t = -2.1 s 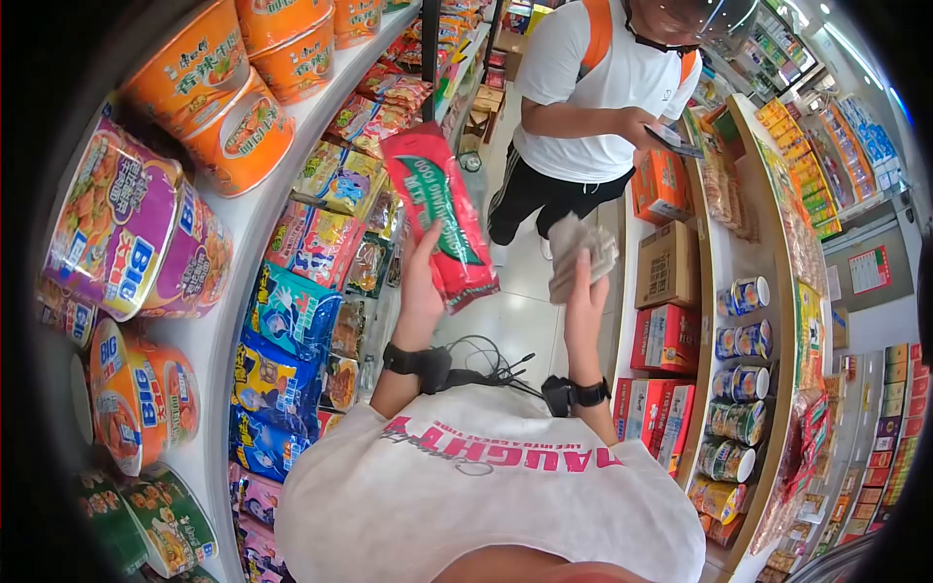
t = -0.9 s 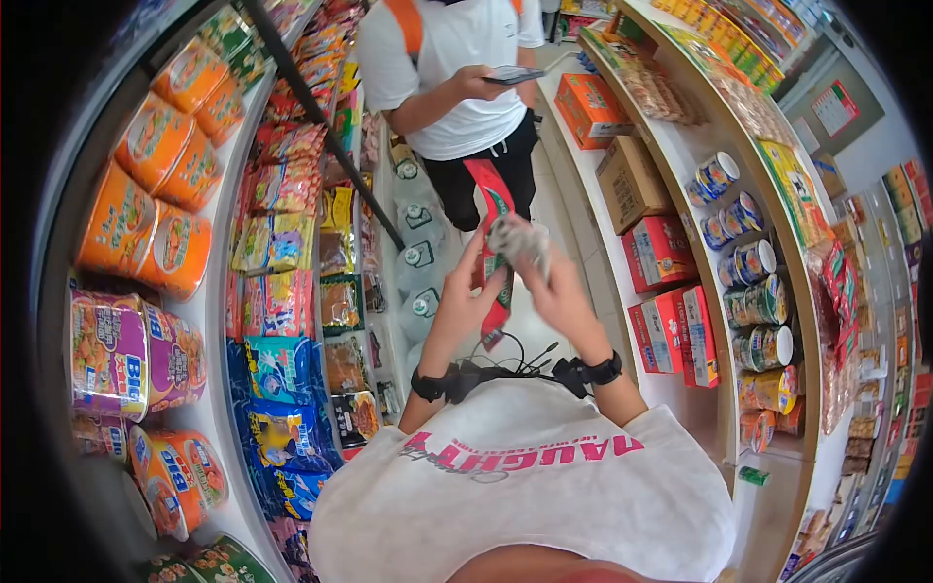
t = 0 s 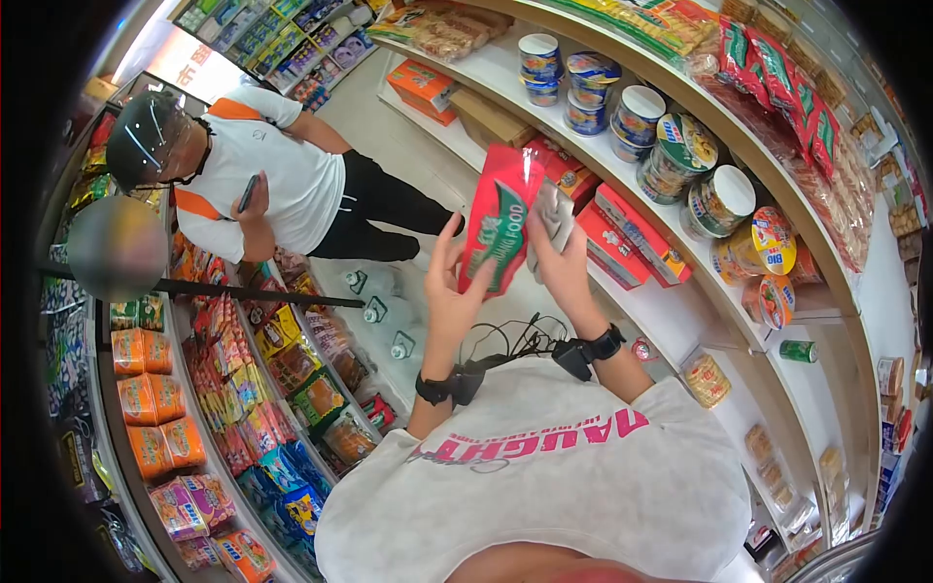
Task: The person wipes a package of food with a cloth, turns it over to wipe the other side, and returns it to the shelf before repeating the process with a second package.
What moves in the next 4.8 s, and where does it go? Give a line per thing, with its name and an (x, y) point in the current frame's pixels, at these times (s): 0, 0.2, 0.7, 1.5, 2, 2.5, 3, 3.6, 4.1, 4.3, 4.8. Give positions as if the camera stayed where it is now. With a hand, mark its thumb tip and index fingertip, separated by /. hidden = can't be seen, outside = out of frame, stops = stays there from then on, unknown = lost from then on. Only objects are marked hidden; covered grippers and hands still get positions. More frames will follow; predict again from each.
gray cloth: (551, 222) (537, 251) (521, 240) (540, 167) (645, 146) (777, 175) (822, 168) (827, 125) (741, 61) (725, 37) (628, 113)
red and green food package: (503, 219) (473, 203) (451, 175) (503, 121) (636, 146) (730, 162) (767, 109) (758, 59) stops
left hand: (493, 261)/(462, 218) (483, 229)/(455, 200) (492, 189)/(513, 188) (496, 158)/(496, 136) (573, 132)/(611, 102) (694, 126)/(720, 89) (775, 84)/(785, 59) (743, 84)/(743, 63) (501, 111)/(506, 106) (448, 150)/(455, 144) (401, 197)/(409, 192)
right hand: (524, 218)/(523, 211) (511, 268)/(509, 248) (529, 267)/(515, 230) (527, 166)/(534, 165) (659, 117)/(658, 120) (788, 157)/(789, 155) (839, 174)/(834, 171) (820, 121)/(836, 105) (744, 79)/(746, 56) (725, 53)/(725, 20) (643, 96)/(636, 93)

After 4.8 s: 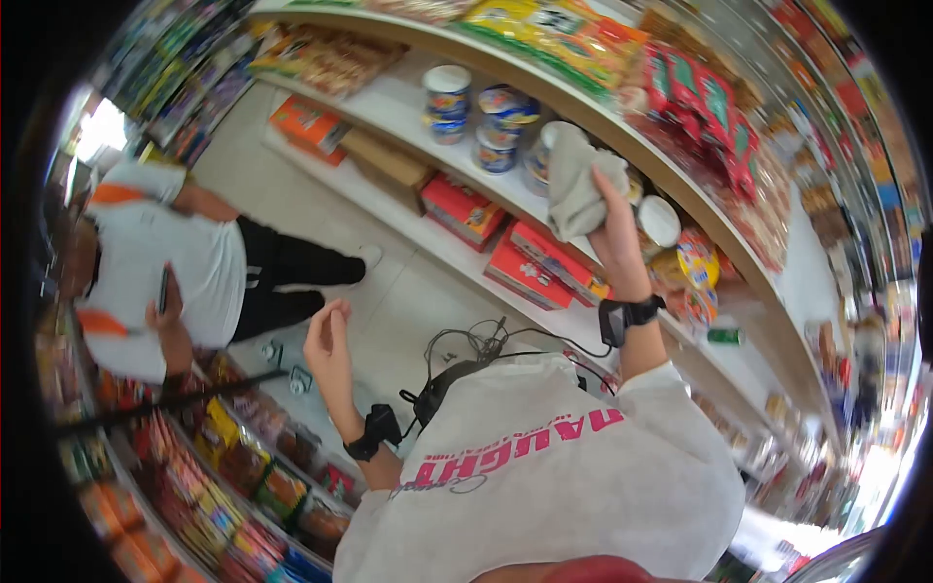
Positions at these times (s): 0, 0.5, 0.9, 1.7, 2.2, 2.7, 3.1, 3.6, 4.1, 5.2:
gray cloth: (579, 187) (452, 299) (376, 421) hidden hidden hidden (353, 490) (366, 452) (357, 432) (300, 506)
red and green food package: hidden hidden hidden hidden (335, 469) (339, 471) (353, 484) (326, 452) (298, 479) (299, 435)
left hand: (338, 310)/(343, 299) (347, 410)/(357, 398) (342, 469)/(349, 462) (349, 494)/(348, 488) (352, 487)/(348, 482) (355, 486)/(349, 483) (351, 497)/(354, 487) (335, 450)/(338, 444) (299, 477)/(290, 456) (310, 466)/(300, 439)
right hand: (600, 172)/(584, 160) (449, 285)/(437, 280) (364, 417)/(373, 417) (337, 495)/(329, 489) (348, 498)/(343, 492) (344, 494)/(336, 487) (360, 489)/(349, 487) (350, 455)/(351, 451) (343, 443)/(343, 437) (314, 501)/(268, 496)

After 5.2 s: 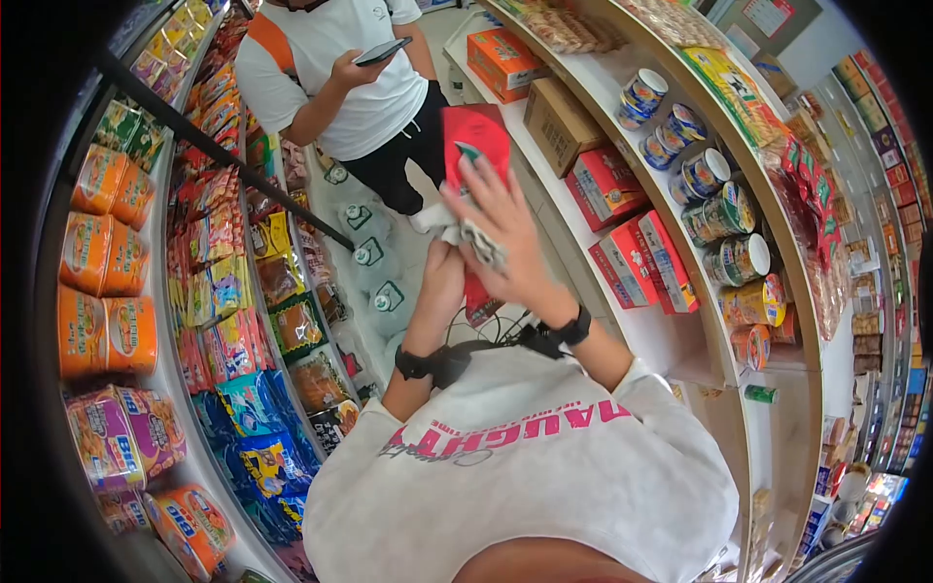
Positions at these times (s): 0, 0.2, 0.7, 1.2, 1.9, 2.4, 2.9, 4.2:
gray cloth: (461, 233) (530, 149) (592, 182) (581, 206) (654, 180) (676, 198) (705, 157) (710, 180)
red and green food package: (478, 197) (511, 232) (532, 217) (548, 143) (634, 153) (660, 127) (660, 126) (689, 132)
left hand: (463, 232)/(465, 208) (507, 233)/(513, 206) (519, 213)/(529, 205) (527, 155)/(508, 139) (591, 130)/(594, 119) (654, 144)/(638, 121) (660, 157)/(649, 124) (681, 140)/(685, 140)
right hand: (469, 245)/(453, 188) (522, 158)/(525, 119) (584, 178)/(565, 168) (560, 214)/(561, 167) (654, 185)/(634, 183) (671, 193)/(658, 196) (696, 155)/(700, 138) (694, 198)/(721, 165)

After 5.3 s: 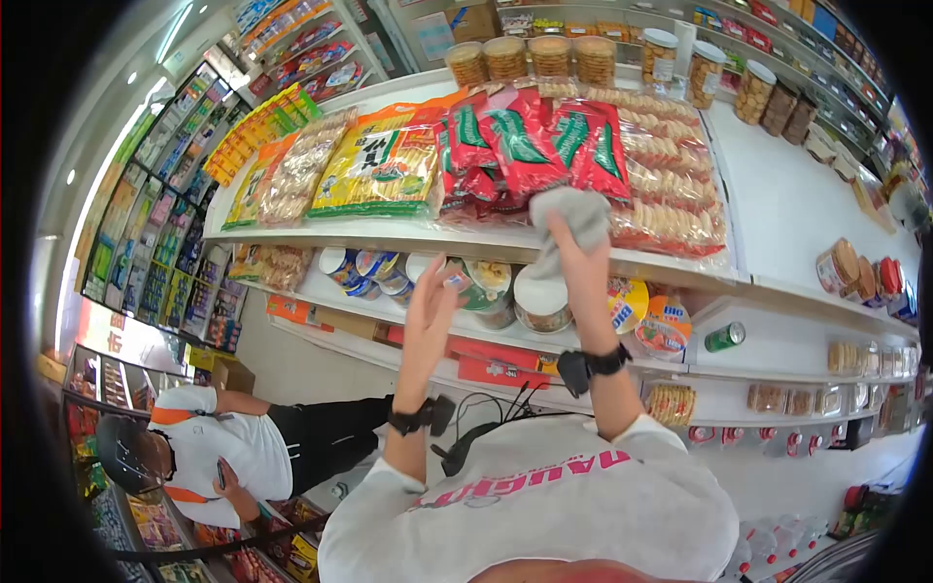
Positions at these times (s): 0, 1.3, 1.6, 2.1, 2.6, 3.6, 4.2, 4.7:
gray cloth: (570, 223) (318, 555) (333, 551) (385, 563) outside hidden (369, 535) outside
red and green food package: hidden hidden hidden hidden hidden hidden (364, 568) outside
left hand: (453, 288)/(441, 254) (324, 564)/(327, 564) (332, 568)/(337, 566) (388, 574)/(386, 568) outside/(421, 582) outside (362, 573)/(363, 565) outside
right hand: (557, 212)/(563, 204) (310, 558)/(315, 551) (331, 551)/(336, 548) (377, 567)/(386, 565) (412, 580)/(409, 576) outside (368, 542)/(370, 538) outside

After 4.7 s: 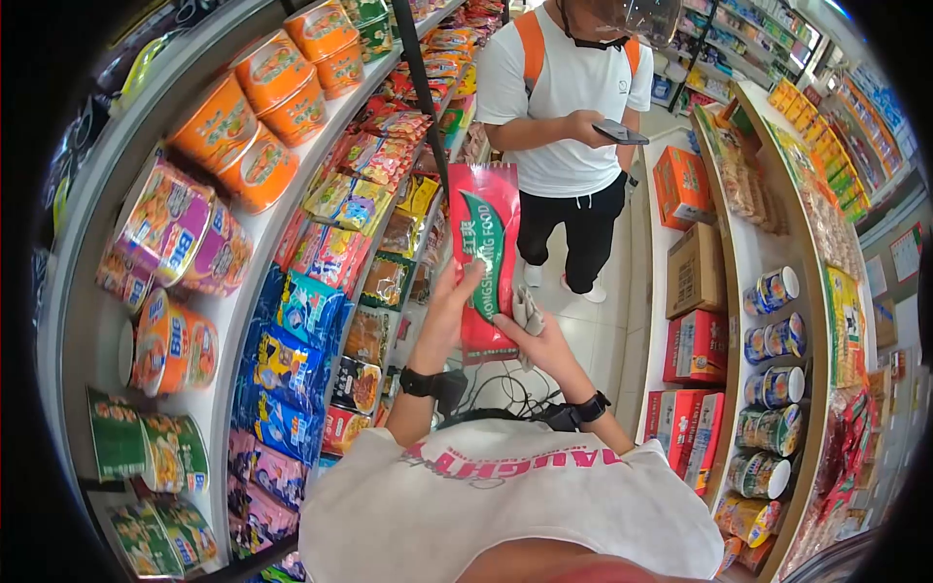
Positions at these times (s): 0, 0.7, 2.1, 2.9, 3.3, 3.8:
gray cloth: (526, 313) (614, 284) (708, 390) (768, 401) (753, 380) (800, 451)
red and green food package: (485, 259) (572, 296) (690, 328) (756, 334) (773, 309) (804, 423)
left hand: (482, 266)/(487, 247) (558, 331)/(572, 292) (701, 333)/(719, 334) (751, 336)/(752, 340) (748, 344)/(754, 332) (761, 419)/(771, 411)
right hand: (497, 322)/(501, 316) (602, 269)/(605, 248) (690, 397)/(696, 375) (755, 399)/(767, 391) (743, 365)/(741, 373) (808, 437)/(810, 436)

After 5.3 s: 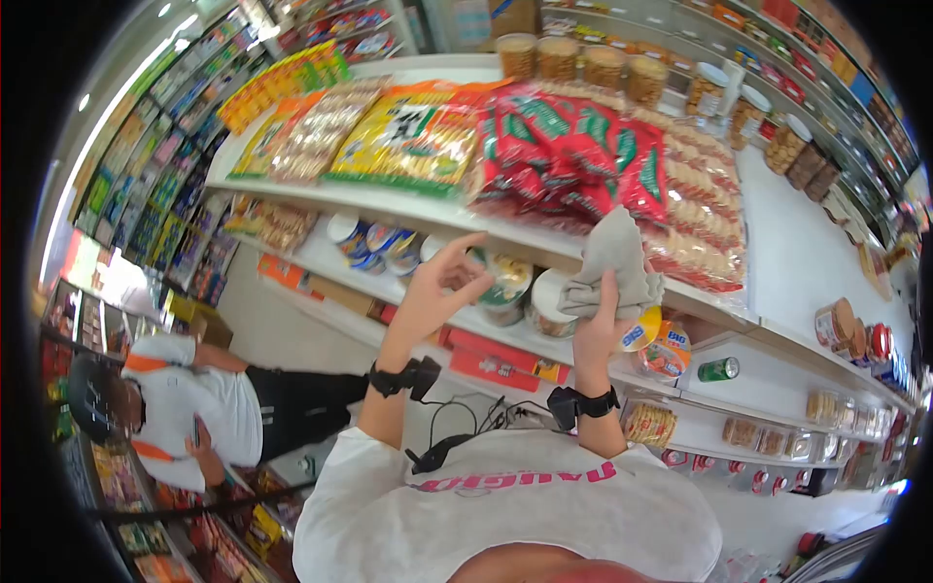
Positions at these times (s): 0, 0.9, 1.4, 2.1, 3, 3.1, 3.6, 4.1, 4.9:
gray cloth: (612, 271) (289, 525) (333, 518) (371, 570) (370, 564) (370, 563) (370, 560) (325, 536) (246, 578)
pair of red and green food packages: hidden hidden (365, 562) (365, 562) (371, 560) (378, 562) (369, 571) (311, 546) outside
left hand: (487, 284)/(483, 240) (294, 560)/(297, 555) (340, 552)/(340, 545) (386, 574)/(385, 574) (381, 576)/(383, 571) (394, 577)/(395, 577) (381, 571)/(384, 564) (333, 551)/(331, 548) outside
right hand: (596, 276)/(629, 253) (281, 528)/(281, 516) (327, 522)/(335, 521) (372, 573)/(368, 570) (374, 575)/(373, 570) (377, 578)/(376, 573) (366, 560)/(373, 560) (310, 527)/(319, 531) (241, 580)/(244, 576)

